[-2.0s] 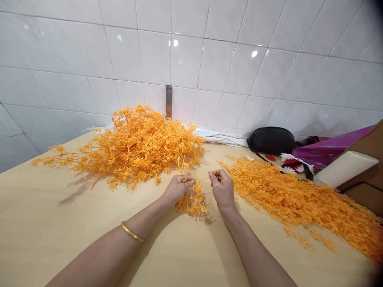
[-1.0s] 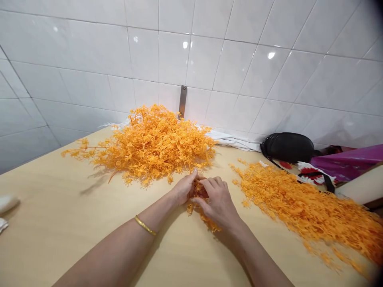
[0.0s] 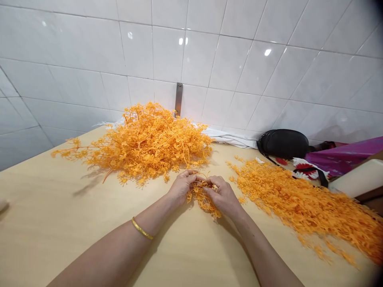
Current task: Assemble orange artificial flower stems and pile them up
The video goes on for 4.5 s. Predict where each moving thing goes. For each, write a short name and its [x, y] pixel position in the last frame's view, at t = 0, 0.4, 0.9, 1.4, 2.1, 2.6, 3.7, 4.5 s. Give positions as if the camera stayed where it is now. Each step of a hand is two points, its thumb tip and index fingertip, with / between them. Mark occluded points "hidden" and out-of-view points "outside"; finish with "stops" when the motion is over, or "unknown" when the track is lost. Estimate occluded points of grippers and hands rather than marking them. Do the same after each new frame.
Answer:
orange artificial flower sprig: [203, 198] [210, 199] [209, 199] [205, 204] [212, 195] [200, 205] [210, 202] [213, 211]
left hand: [200, 176]/[198, 174] [208, 186]/[206, 185] [209, 182]/[204, 182] [209, 182]/[202, 184] [209, 183]/[207, 183] [206, 187]/[209, 178] [211, 185]/[211, 187] [208, 192]/[203, 199]
right hand: [207, 188]/[202, 186] [210, 182]/[211, 183] [211, 178]/[217, 185] [245, 170]/[247, 175] [245, 185]/[239, 185] [229, 172]/[227, 179] [215, 181]/[214, 184] [243, 174]/[243, 173]

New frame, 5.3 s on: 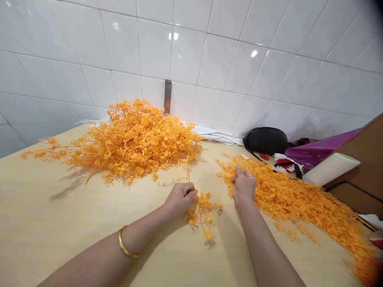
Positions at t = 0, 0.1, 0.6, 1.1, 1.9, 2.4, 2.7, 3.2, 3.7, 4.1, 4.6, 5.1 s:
orange artificial flower sprig: [202, 211] [201, 204] [199, 202] [200, 193] [194, 198] [193, 200] [195, 197] [200, 192] [192, 197] [186, 195] [186, 196] [188, 192]
left hand: [198, 190]/[191, 198] [195, 188]/[191, 195] [195, 183]/[191, 189] [191, 181]/[192, 187] [187, 185]/[196, 185] [197, 196]/[198, 193] [194, 193]/[193, 194] [197, 187]/[201, 185] [193, 188]/[192, 193] [191, 176]/[187, 181] [192, 177]/[187, 179] [192, 176]/[188, 176]
right hand: [232, 167]/[232, 176] [236, 167]/[236, 174] [202, 189]/[204, 185] [206, 179]/[204, 180] [203, 188]/[207, 193] [204, 185]/[202, 179] [205, 179]/[207, 183] [200, 180]/[202, 185] [245, 168]/[245, 167] [237, 170]/[235, 170] [190, 188]/[190, 187] [200, 181]/[198, 184]

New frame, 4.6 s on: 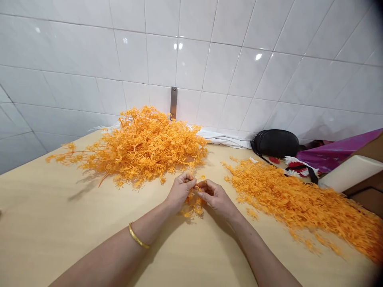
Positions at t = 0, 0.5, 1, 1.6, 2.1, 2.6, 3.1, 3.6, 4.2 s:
orange artificial flower sprig: [194, 200] [196, 196] [202, 204] [201, 204] [190, 200] [198, 204] [203, 200] [210, 208] [213, 214]
left hand: [200, 181]/[194, 182] [199, 179]/[195, 180] [208, 188]/[203, 194] [204, 183]/[198, 187] [197, 181]/[193, 184] [198, 179]/[194, 186] [206, 188]/[202, 188] [200, 181]/[199, 183] [208, 193]/[204, 188]
right hand: [198, 192]/[198, 190] [208, 185]/[205, 188] [209, 180]/[213, 189] [203, 184]/[205, 190] [237, 169]/[241, 178] [198, 193]/[198, 192] [210, 181]/[213, 189] [276, 173]/[281, 173] [210, 196]/[210, 200]

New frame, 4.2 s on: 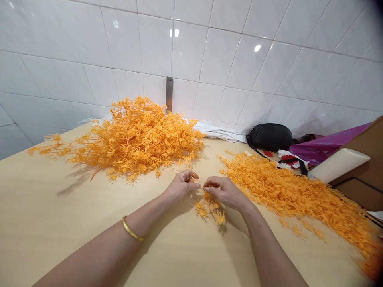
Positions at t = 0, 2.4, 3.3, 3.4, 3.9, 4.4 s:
orange artificial flower sprig: [208, 205] [208, 196] [205, 189] [205, 195] [202, 196] [199, 182]
left hand: [203, 185]/[199, 180] [197, 188]/[199, 195] [193, 188]/[194, 192] [192, 188]/[196, 191] [196, 187]/[194, 191] [210, 183]/[202, 191]
right hand: [205, 188]/[205, 192] [205, 179]/[209, 185] [221, 170]/[221, 168] [229, 170]/[230, 161] [203, 181]/[204, 185] [221, 164]/[220, 172]

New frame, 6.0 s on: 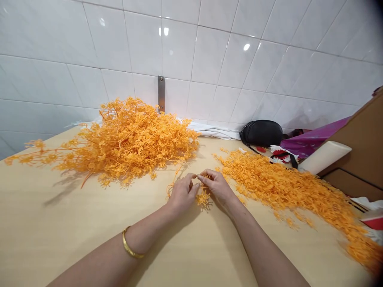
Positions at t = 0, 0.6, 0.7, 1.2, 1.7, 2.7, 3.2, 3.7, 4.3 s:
orange artificial flower sprig: [198, 194] [192, 188] [194, 189] [197, 195] [194, 188] [195, 191] [193, 181] [195, 182] [196, 183]
left hand: [197, 185]/[198, 180] [195, 179]/[197, 185] [197, 180]/[198, 180] [207, 185]/[204, 189] [197, 180]/[196, 189] [197, 182]/[195, 191] [191, 174]/[192, 181] [196, 179]/[195, 188] [196, 179]/[192, 188]
right hand: [199, 177]/[200, 181] [209, 166]/[210, 173] [204, 169]/[206, 175] [200, 171]/[201, 177] [238, 161]/[239, 165] [240, 159]/[237, 167] [207, 171]/[205, 171] [205, 169]/[211, 179] [203, 174]/[202, 176]

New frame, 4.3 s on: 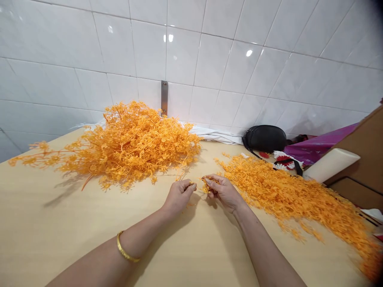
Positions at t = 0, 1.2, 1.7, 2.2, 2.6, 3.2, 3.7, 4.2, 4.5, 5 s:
orange artificial flower sprig: [197, 190] [188, 187] [199, 188] [178, 204] [178, 204] [178, 204] [178, 204] [185, 194] [194, 201] [184, 192]
left hand: [197, 185]/[193, 194] [192, 181]/[191, 189] [198, 190]/[192, 200] [203, 200]/[198, 207] [212, 231]/[210, 221] [233, 240]/[218, 255] unknown
right hand: [205, 180]/[204, 182] [209, 176]/[206, 176] [204, 192]/[212, 201] [265, 223]/[253, 204] [257, 209]/[257, 218] [237, 248]/[235, 259] [286, 280]/outside [255, 205]/[257, 196] [232, 209]/[226, 209] [183, 198]/[188, 184]

